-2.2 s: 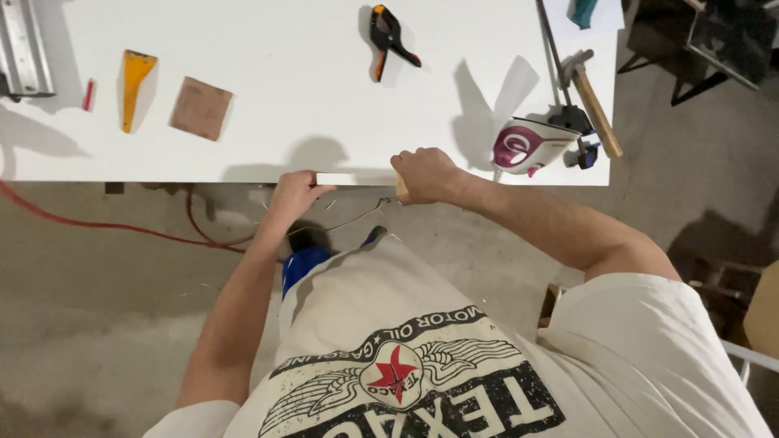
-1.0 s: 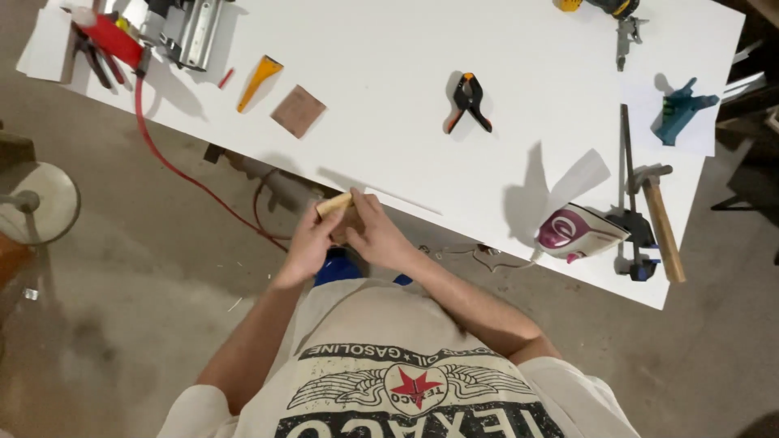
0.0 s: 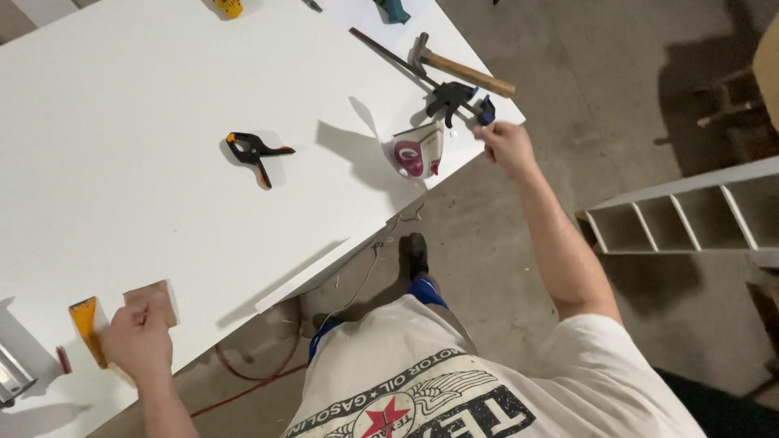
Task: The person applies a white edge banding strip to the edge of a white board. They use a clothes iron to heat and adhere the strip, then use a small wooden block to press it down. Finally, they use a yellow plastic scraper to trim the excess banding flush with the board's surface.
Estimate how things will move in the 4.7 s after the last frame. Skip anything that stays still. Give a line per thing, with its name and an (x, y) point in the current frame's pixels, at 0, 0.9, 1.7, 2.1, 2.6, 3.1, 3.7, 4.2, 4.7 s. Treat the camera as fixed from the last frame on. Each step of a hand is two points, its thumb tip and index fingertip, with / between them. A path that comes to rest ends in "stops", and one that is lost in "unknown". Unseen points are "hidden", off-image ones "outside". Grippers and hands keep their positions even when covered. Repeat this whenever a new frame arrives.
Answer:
teal edge banding trimmer: (392, 10) outside (301, 330) (282, 318) (270, 304) (266, 295) (264, 293) (239, 357) (271, 331)
left hand: (153, 297)/(164, 326) (252, 304)/(269, 319) (235, 315)/(238, 305) (237, 305)/(251, 294) (228, 303)/(244, 289) (242, 305)/(241, 294) (253, 287)/(255, 296) (233, 371)/(212, 351) (287, 342)/(259, 302)
right hand: (476, 129)/(481, 146) outside (317, 331)/(307, 314) (300, 321)/(286, 310) (293, 309)/(279, 296) (294, 294)/(284, 274) (294, 294)/(284, 275) (264, 275)/(264, 266) (272, 369)/(284, 372)

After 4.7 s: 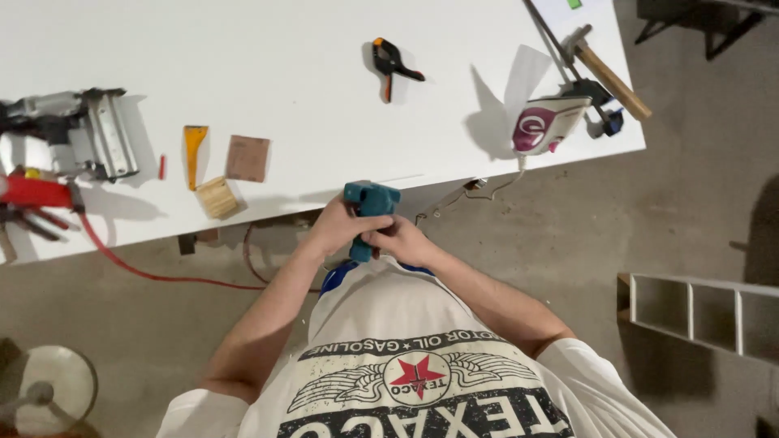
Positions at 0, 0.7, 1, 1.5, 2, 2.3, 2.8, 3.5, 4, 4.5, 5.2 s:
teal edge banding trimmer: (369, 209) (472, 142) (479, 157) (476, 168) (479, 165) (481, 166) (525, 173) (336, 223) (272, 227) (280, 139) (277, 142)
white sheet of paper: (527, 74) (527, 74) (527, 74) (527, 74) (527, 74) (527, 74) (527, 74) (527, 74) (527, 74) (527, 74) (496, 64)
left hand: (381, 223)/(367, 181) (468, 160)/(451, 155) (478, 179)/(460, 165) (453, 178)/(451, 167) (454, 177)/(453, 169) (466, 181)/(460, 165) (502, 173)/(519, 146) (355, 238)/(353, 241) (284, 242)/(277, 244) (291, 156)/(267, 147) (505, 86)/(483, 87)
right hand: (362, 238)/(367, 248) (471, 192)/(477, 177) (474, 191)/(474, 176) (506, 172)/(480, 172) (488, 165)/(481, 175) (505, 151)/(481, 174) (540, 169)/(527, 161) (380, 254)/(380, 253) (329, 250)/(332, 239) (485, 215)/(481, 222) (520, 140)/(526, 138)

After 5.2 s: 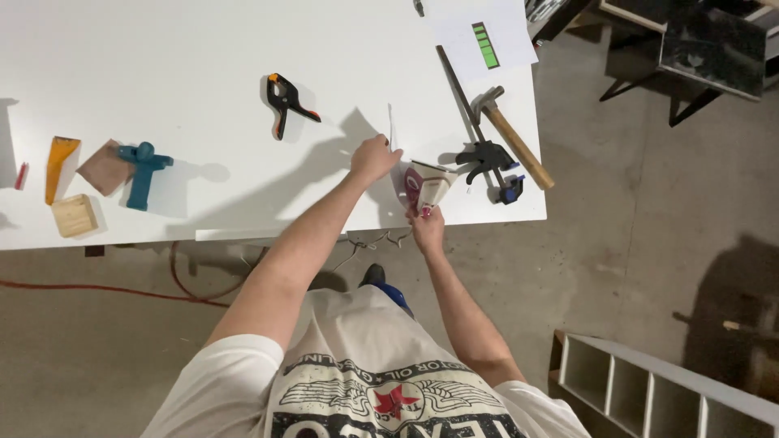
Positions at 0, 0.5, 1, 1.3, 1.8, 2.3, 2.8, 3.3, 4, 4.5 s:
white and purple clothes iron: (426, 187) (438, 252) outside outside outside outside outside outside outside outside
white sheet of paper: (392, 127) (270, 174) outside (31, 422) outside outside outside outside outside outside
left hand: (398, 151)/(383, 146) (240, 181)/(243, 185) outside outside outside outside outside outside outside outside
right hand: (410, 206)/(419, 204) (427, 280)/(435, 269) (54, 435)/(42, 422) outside outside outside outside outside outside outside

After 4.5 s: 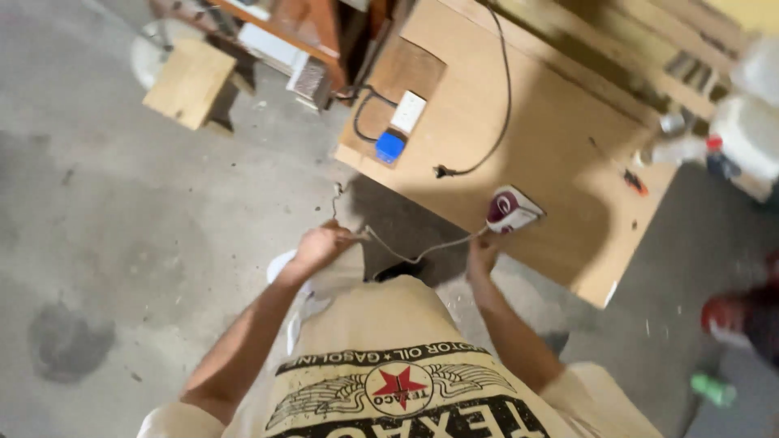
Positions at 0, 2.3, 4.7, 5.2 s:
white sheet of paper: (304, 286) (264, 303) outside hidden
left hand: (356, 241)/(352, 241) (239, 273)/(247, 273) outside outside
right hand: (470, 230)/(480, 232) (480, 133)/(488, 136) outside unknown

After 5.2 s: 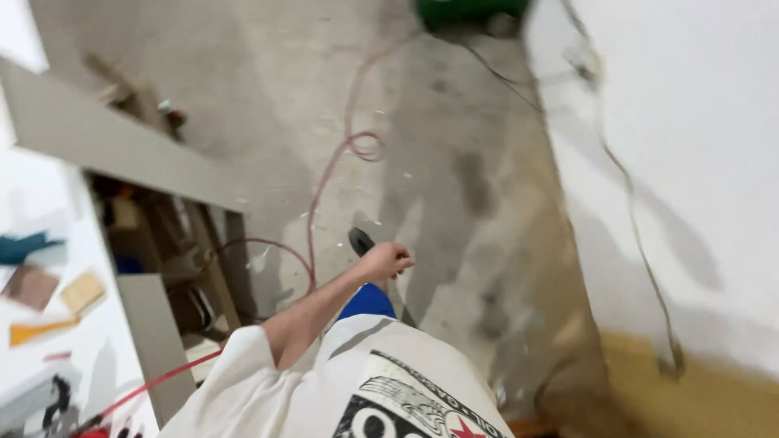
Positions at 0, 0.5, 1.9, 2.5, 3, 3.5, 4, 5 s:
yellow plastic scraper: (37, 330) (37, 330) (37, 330) (37, 330) (50, 315) outside outside outside
white board with edge banding: (110, 140) (110, 140) (32, 83) outside outside outside outside outside
left hand: (410, 260)/(406, 261) (302, 139)/(297, 147) (21, 120)/(44, 132) (19, 146)/(46, 155) (73, 304)/(77, 312) outside (26, 107)/(3, 125) (0, 33)/outside

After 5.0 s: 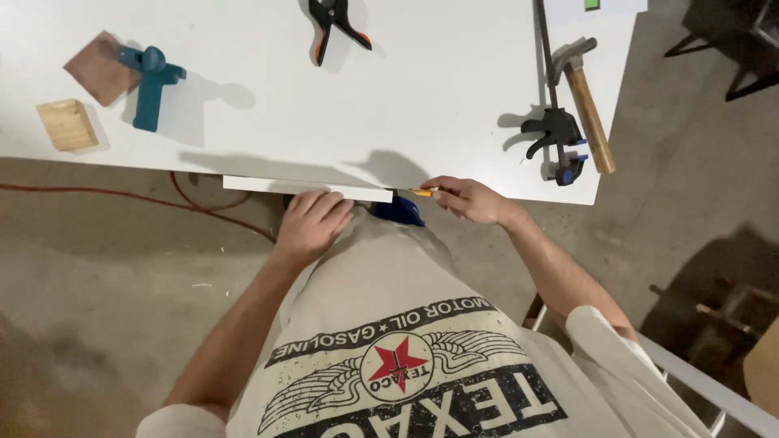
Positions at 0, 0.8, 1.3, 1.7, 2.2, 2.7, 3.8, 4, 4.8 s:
yellow plastic scraper: (422, 192) (411, 192) (409, 193) (410, 192) (403, 193) (411, 191) (387, 205) (378, 204) (363, 200)
left hand: (348, 213)/(347, 203) (383, 190)/(383, 189) (388, 187)/(386, 190) (388, 188)/(385, 191) (385, 186)/(384, 189) (378, 181)/(382, 180) (278, 189)/(245, 174) stops
right hand: (436, 192)/(424, 190) (426, 191)/(412, 184) (425, 192)/(411, 184) (423, 192)/(411, 186) (415, 188)/(411, 185) (425, 188)/(422, 185) (406, 196)/(401, 193) (399, 199)/(393, 195) (386, 191)/(382, 188)

